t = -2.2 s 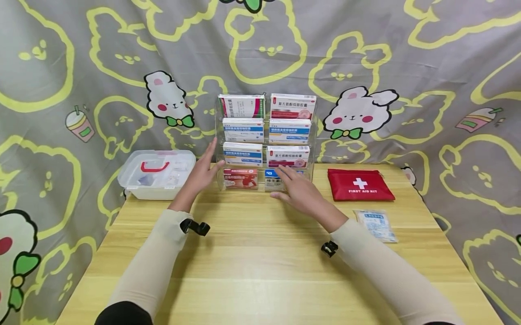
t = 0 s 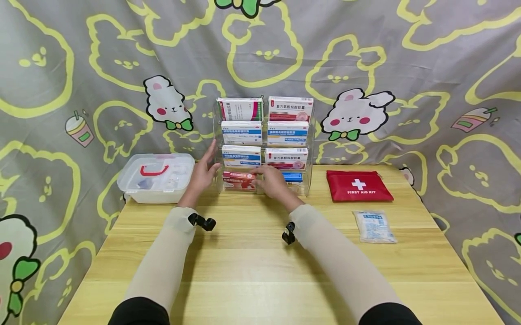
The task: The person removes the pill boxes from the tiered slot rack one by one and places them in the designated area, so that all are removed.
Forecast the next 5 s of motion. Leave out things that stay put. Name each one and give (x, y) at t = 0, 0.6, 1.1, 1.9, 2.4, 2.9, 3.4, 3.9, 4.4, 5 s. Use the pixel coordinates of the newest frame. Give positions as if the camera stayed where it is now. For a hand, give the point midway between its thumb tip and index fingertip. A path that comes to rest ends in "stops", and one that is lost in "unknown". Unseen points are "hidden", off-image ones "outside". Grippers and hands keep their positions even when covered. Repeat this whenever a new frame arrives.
red pill box: (239, 181) (240, 182) (242, 178) (242, 173) (243, 175) (243, 188) (247, 204) (248, 214) stops
right hand: (250, 178) (250, 177) (253, 172) (255, 166) (256, 168) (257, 180) (260, 195) (262, 204) (261, 206) (260, 210)

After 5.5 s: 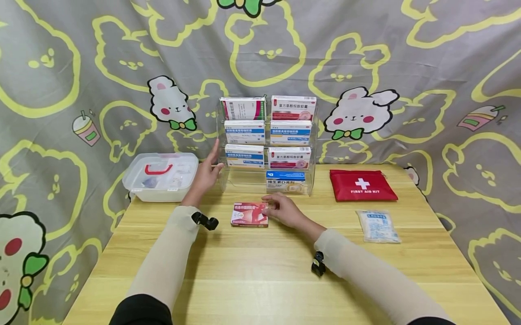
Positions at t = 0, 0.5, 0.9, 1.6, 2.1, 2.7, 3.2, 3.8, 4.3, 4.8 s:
red pill box: (250, 215) (250, 215) (249, 214) (248, 212) (244, 206) (241, 201) stops
right hand: (262, 207) (261, 217) (261, 222) (259, 219) (255, 214) (251, 207) (251, 206) (251, 205) (258, 200) (270, 193)

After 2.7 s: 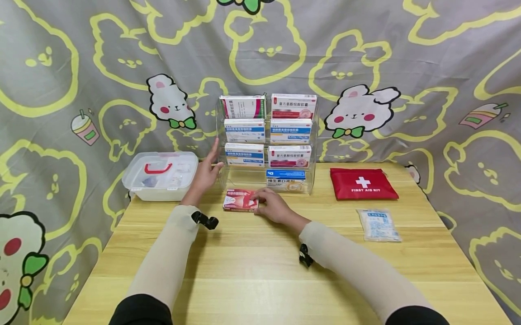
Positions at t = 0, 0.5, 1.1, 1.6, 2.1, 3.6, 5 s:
right hand: (252, 207) (251, 206) (251, 204) (258, 199) (270, 192) (299, 176) (295, 176)

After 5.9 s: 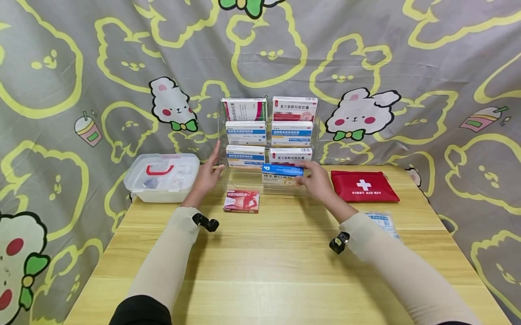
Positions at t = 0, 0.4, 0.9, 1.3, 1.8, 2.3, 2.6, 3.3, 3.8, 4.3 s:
blue, white and orange vitamin D box: (282, 175) (283, 174) (285, 175) (286, 191) (287, 209) (286, 216) stops
right hand: (296, 172) (296, 171) (299, 172) (300, 186) (301, 201) (301, 207) (299, 211) (298, 209) (298, 207) (291, 218)

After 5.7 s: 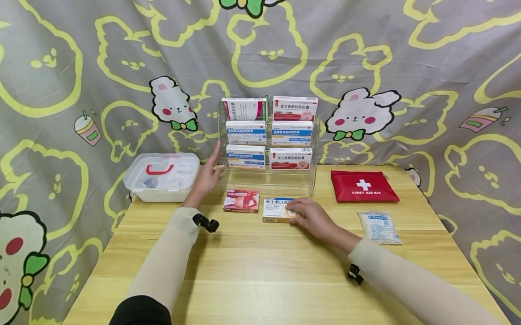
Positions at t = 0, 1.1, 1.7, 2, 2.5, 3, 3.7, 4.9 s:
right hand: (288, 215) (286, 207) (285, 206) (283, 198) (272, 171) (259, 149) stops

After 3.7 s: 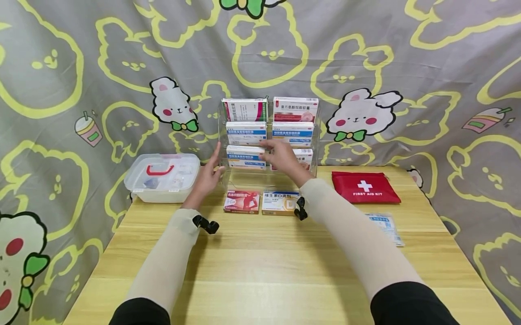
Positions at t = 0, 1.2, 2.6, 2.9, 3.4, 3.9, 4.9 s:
white pill box with blue and yellow stripes: (247, 157) (246, 157) (247, 146) (248, 146) (250, 154) (253, 172) (258, 222)
right hand: (258, 150) (259, 150) (263, 138) (264, 138) (265, 146) (270, 164) (274, 212)

